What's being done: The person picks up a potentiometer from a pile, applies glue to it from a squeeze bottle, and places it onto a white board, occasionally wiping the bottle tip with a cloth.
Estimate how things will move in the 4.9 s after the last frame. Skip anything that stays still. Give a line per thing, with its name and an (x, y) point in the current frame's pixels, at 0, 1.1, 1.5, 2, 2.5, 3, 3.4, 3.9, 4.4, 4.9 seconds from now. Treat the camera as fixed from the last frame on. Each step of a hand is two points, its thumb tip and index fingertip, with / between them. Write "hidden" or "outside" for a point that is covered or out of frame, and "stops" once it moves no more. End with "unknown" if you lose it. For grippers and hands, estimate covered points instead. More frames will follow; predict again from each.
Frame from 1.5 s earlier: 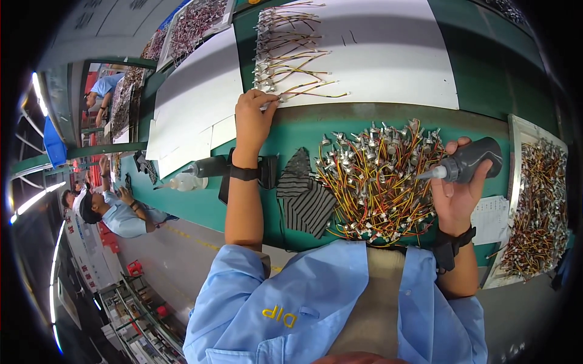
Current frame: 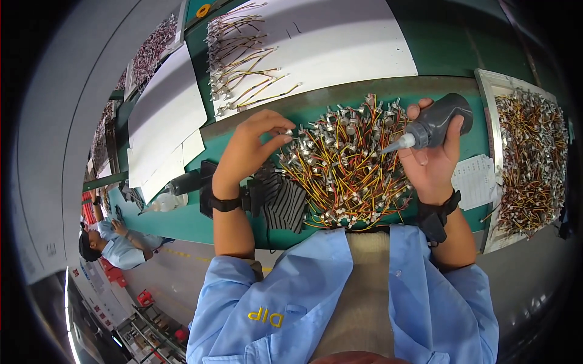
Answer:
dark squeeze glue bottle: (435, 123) (435, 124) (435, 122) (431, 124) (437, 125) (400, 160) (404, 148) stops
wired metal potentiometer: (291, 134) (272, 173) (276, 175) (307, 158) (337, 191) (337, 170) stops
left hand: (287, 142)/(294, 127) (277, 179)/(274, 149) (266, 197)/(255, 155) (312, 166)/(312, 146) (326, 197)/(339, 185) (329, 173)/(336, 162) (328, 175)/(335, 163) stops
right hand: (460, 116)/(423, 101) (462, 116)/(423, 99) (462, 118)/(422, 101) (458, 119)/(420, 103) (467, 121)/(426, 105) (437, 166)/(384, 144) (426, 153)/(389, 125) (423, 164)/(392, 129) stops

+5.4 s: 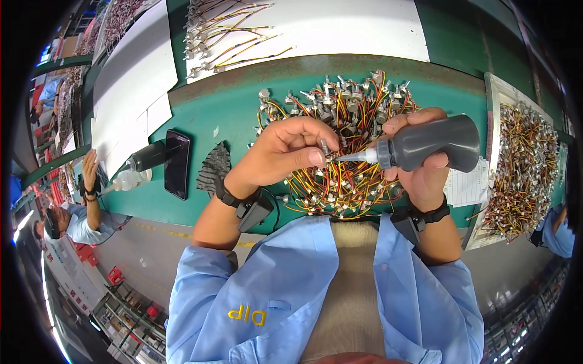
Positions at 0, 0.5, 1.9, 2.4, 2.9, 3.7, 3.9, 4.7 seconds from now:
dark squeeze glue bottle: (427, 145) (429, 143) (454, 118) (452, 117) (450, 117) (449, 117) (449, 117) (454, 116)
wired metal potentiometer: (328, 155) (329, 155) (204, 51) (200, 62) (199, 64) (201, 54) stops
wired metal potentiometer: hidden hidden (266, 94) (266, 94) (266, 94) (259, 104) (236, 125) (289, 188)
left hand: (322, 155)/(330, 146) (324, 155)/(331, 146) (201, 53)/(205, 50) (212, 61)/(210, 58) (206, 63)/(202, 59) (253, 109)/(259, 100) (228, 132)/(233, 120) (272, 209)/(278, 195)
right hand: (447, 165)/(408, 113) (448, 160)/(411, 113) (480, 120)/(447, 95) unknown

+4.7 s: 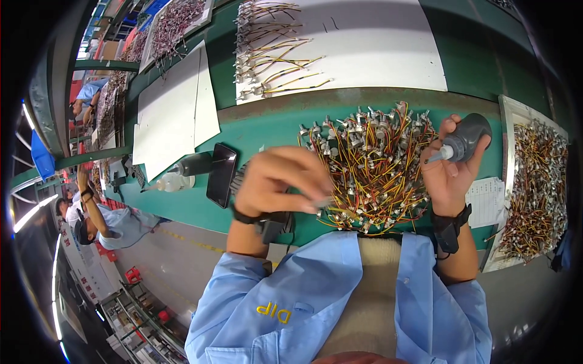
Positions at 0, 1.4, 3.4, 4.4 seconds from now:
dark squeeze glue bottle: (465, 138) (445, 155) (442, 162) (443, 161)
wired metal potentiometer: (323, 201) (360, 173) hidden (359, 170)
left hand: (310, 211)/(316, 200) (352, 173)/(360, 151) unknown
right hand: (485, 138)/(456, 120) (468, 163)/(430, 131) (457, 174)/(429, 137) (457, 175)/(430, 137)

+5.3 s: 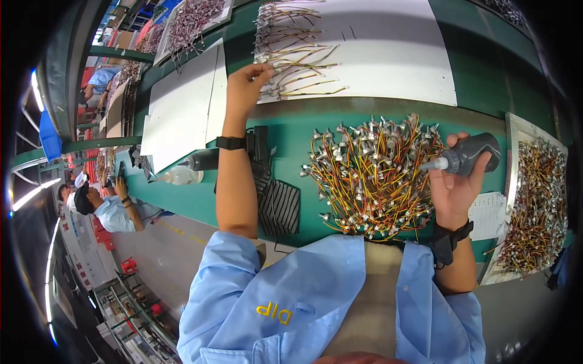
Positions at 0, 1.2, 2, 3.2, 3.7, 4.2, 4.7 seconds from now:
dark squeeze glue bottle: (469, 156) (468, 154) (470, 163) (453, 168) stops
wired metal potentiometer: hidden (332, 138) (386, 178) (380, 172) stops
left hand: (270, 74)/(270, 69) (332, 146)/(340, 137) (365, 180)/(369, 170) (368, 178)/(371, 158) stops
right hand: (488, 154)/(462, 134) (487, 153)/(460, 132) (493, 165)/(459, 143) (470, 177)/(439, 145) unknown

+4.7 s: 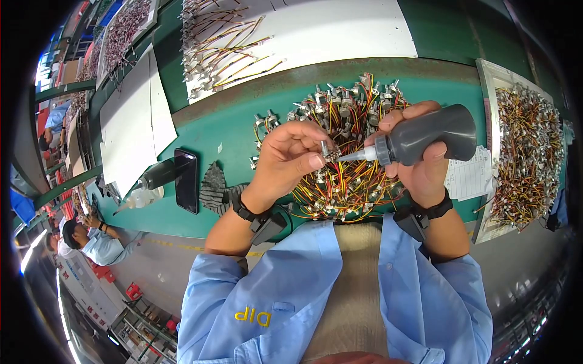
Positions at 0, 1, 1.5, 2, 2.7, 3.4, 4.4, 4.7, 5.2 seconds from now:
dark squeeze glue bottle: (424, 136) (424, 133) (448, 111) (444, 111) (443, 110) (443, 109) (446, 109) (444, 124) (412, 140)
wired metal potentiometer: (328, 155) (326, 153) (216, 93) (199, 63) (194, 67) stops
wired metal potentiometer: hidden hidden hidden hidden hidden (266, 133) (267, 158) (325, 170) (321, 166)
left hand: (320, 160)/(320, 135) (318, 159)/(320, 136) (207, 102)/(210, 91) (203, 62)/(202, 59) (200, 65)/(197, 59) (267, 141)/(273, 123) (259, 172)/(268, 154) (325, 176)/(335, 158) (317, 176)/(325, 157)
right hand: (447, 150)/(405, 109) (447, 147)/(405, 111) (473, 109)/(439, 87) (468, 107)/(432, 88) (469, 108)/(434, 90) (467, 107)/(429, 87) (473, 108)/(437, 88) (480, 130)/(429, 104) (438, 151)/(382, 122)

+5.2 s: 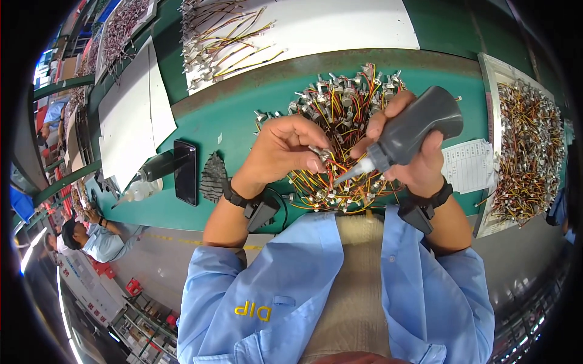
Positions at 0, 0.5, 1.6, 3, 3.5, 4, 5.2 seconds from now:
dark squeeze glue bottle: (415, 127) (416, 120) (417, 127) (420, 127) (420, 126) (450, 108) (447, 101)
wired metal potentiometer: (322, 155) (325, 155) (324, 157) (326, 155) (325, 155) (298, 146) (192, 42)
left hand: (319, 165)/(327, 145) (319, 160)/(324, 142) (318, 163)/(321, 146) (317, 160)/(325, 144) (319, 160)/(325, 144) (289, 145)/(294, 130) (193, 43)/(189, 42)
right hand: (442, 138)/(384, 110) (444, 127)/(392, 99) (440, 142)/(397, 105) (443, 147)/(400, 104) (444, 143)/(402, 104) (477, 109)/(435, 83) (472, 99)/(435, 78)

